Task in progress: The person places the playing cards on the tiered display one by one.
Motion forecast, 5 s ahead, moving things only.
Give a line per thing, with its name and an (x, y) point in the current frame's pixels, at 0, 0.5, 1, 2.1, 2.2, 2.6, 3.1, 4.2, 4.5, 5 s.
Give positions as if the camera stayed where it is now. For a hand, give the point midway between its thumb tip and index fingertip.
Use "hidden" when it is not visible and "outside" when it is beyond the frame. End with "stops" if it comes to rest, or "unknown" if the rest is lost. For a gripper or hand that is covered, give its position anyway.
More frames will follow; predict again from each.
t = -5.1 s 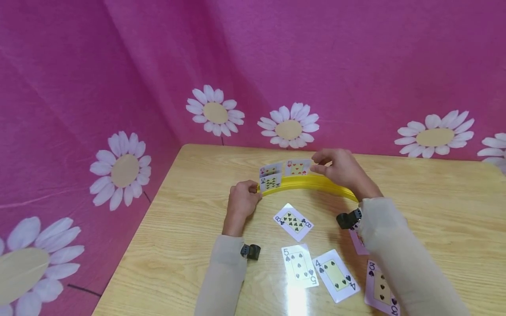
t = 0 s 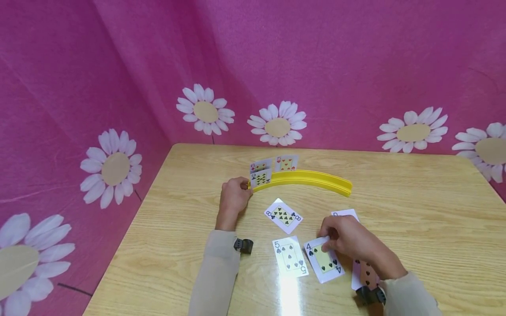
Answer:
four of spades playing card: (324, 259) (319, 244) (319, 232) (306, 198) (303, 195) (297, 187) (293, 177) (288, 174) stops
right hand: (321, 239) (322, 227) (324, 220) (315, 191) (313, 188) (307, 182) (303, 172) (296, 170) stops

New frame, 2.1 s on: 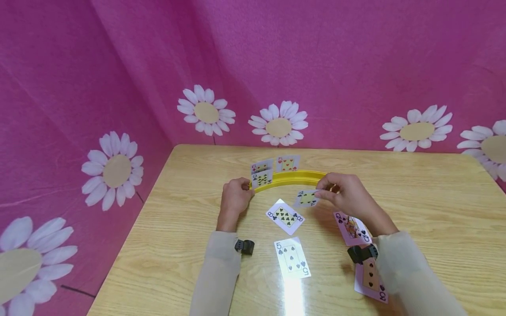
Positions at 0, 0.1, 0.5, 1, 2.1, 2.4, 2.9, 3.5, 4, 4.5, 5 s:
four of spades playing card: (308, 198) (305, 196) (299, 188) (294, 177) (289, 175) stops
right hand: (317, 191) (315, 189) (308, 182) (304, 173) (297, 170) (297, 171) (295, 170) (301, 170) (296, 178) (289, 185) (282, 197)

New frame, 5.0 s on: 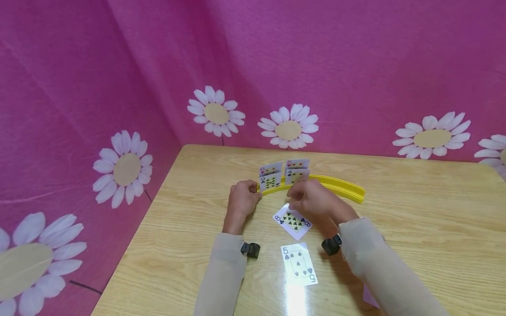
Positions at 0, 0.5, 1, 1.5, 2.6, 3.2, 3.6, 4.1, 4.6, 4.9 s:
eight of clubs playing card: (293, 221) (293, 221) (293, 222) (293, 222) (300, 217) (304, 209) (309, 201) (316, 193) (325, 181) (327, 176)
right hand: (290, 200) (287, 207) (287, 208) (288, 209) (300, 202) (310, 197) (317, 192) (324, 186) (334, 176) (335, 171)

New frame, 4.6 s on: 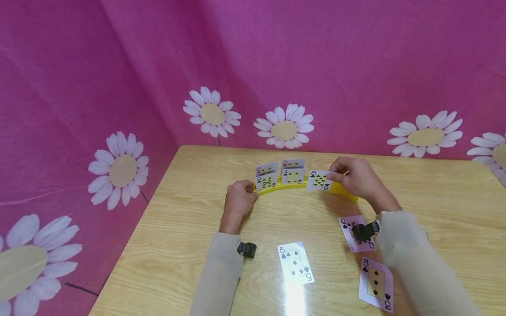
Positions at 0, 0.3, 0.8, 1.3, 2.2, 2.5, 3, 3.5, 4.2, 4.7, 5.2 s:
eight of clubs playing card: (320, 180) (322, 175) (322, 167) stops
right hand: (329, 175) (330, 170) (330, 163) (330, 163) (327, 165) (331, 163) (334, 169) (329, 182) (320, 201) (314, 213) (304, 226)

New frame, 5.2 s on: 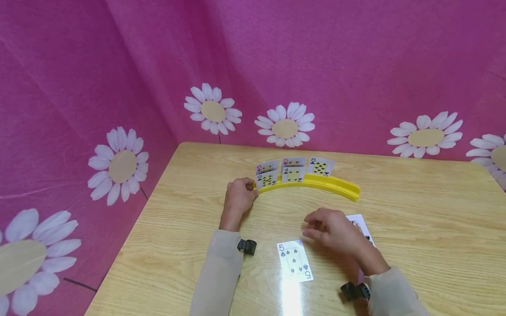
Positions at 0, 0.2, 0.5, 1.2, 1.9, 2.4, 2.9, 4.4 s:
five of spades playing card: (295, 261) (295, 261) (295, 261) (295, 261) (295, 260) (298, 254) (301, 245) (311, 212)
right hand: (304, 224) (302, 228) (299, 235) (297, 244) (298, 243) (300, 237) (305, 228) (321, 204)

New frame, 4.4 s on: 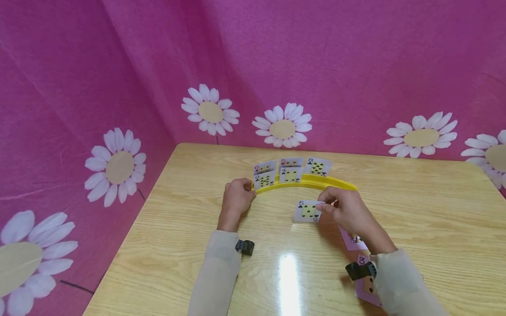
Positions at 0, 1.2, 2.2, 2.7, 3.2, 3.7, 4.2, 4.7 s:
five of spades playing card: (308, 212) (318, 185) (317, 176) stops
right hand: (318, 204) (328, 179) (328, 173) (327, 174) (327, 174) (329, 173) (336, 179) (340, 186)

